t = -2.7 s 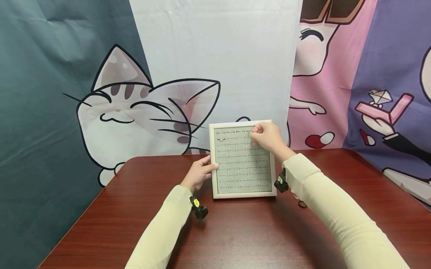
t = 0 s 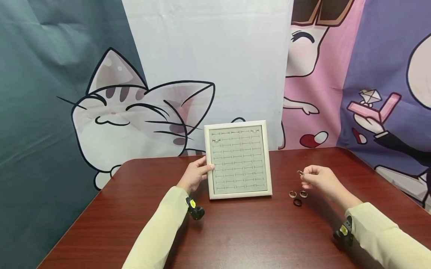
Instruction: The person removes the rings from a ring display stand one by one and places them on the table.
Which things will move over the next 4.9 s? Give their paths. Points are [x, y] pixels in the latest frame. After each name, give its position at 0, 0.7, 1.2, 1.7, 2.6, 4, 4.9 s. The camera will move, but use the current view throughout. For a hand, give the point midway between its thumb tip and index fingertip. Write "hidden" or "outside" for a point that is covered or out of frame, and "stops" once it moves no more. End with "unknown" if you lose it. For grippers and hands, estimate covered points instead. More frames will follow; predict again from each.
thin silver ring: [300, 173] [307, 187] [310, 195] [310, 200] stops
right hand: [303, 178] [311, 193] [313, 199] [314, 205] [315, 208] [298, 176] [273, 147]

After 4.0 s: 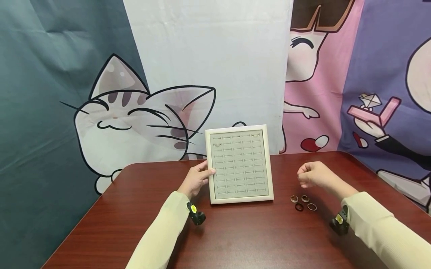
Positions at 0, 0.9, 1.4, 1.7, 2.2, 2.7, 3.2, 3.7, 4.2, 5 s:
thin gold ring: [255, 135] [255, 135] [255, 135] hidden hidden hidden hidden [254, 137] [258, 139] [268, 159]
right hand: [299, 179] [274, 150] [259, 139] [257, 137] [256, 138] [256, 138] [257, 138] [258, 140] [262, 142] [270, 163]

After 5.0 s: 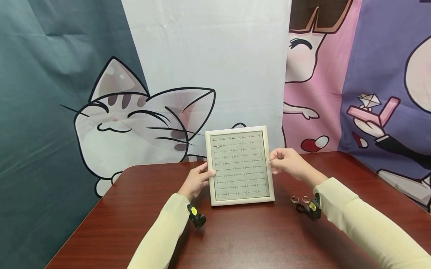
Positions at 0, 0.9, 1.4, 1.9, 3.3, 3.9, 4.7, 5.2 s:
thin gold ring: [269, 160] [286, 188] [296, 200] [305, 210] [307, 216] stops
right hand: [271, 164] [290, 195] [301, 206] [311, 214] [311, 221] [311, 221] [272, 173] [245, 158]

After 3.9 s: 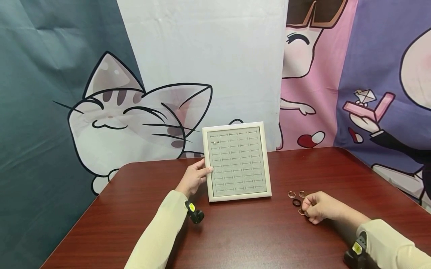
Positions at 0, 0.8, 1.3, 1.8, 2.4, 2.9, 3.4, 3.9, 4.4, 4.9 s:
right hand: [308, 216] [269, 169] [243, 154] [226, 147] [216, 145] [215, 144] [215, 144] [217, 147] [218, 147] [222, 148]

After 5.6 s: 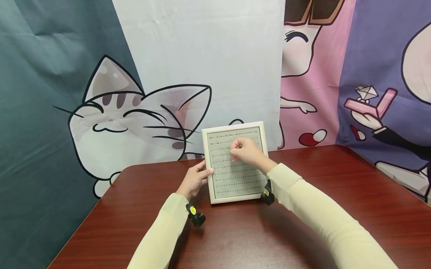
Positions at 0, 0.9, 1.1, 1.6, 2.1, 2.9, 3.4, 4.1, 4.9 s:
ring with white ornament: [230, 149] [255, 162] [259, 164] [272, 175] [286, 181] [309, 194] [316, 203] stops
right hand: [232, 153] [256, 166] [261, 169] [275, 179] [289, 186] [311, 199] [319, 209] stops

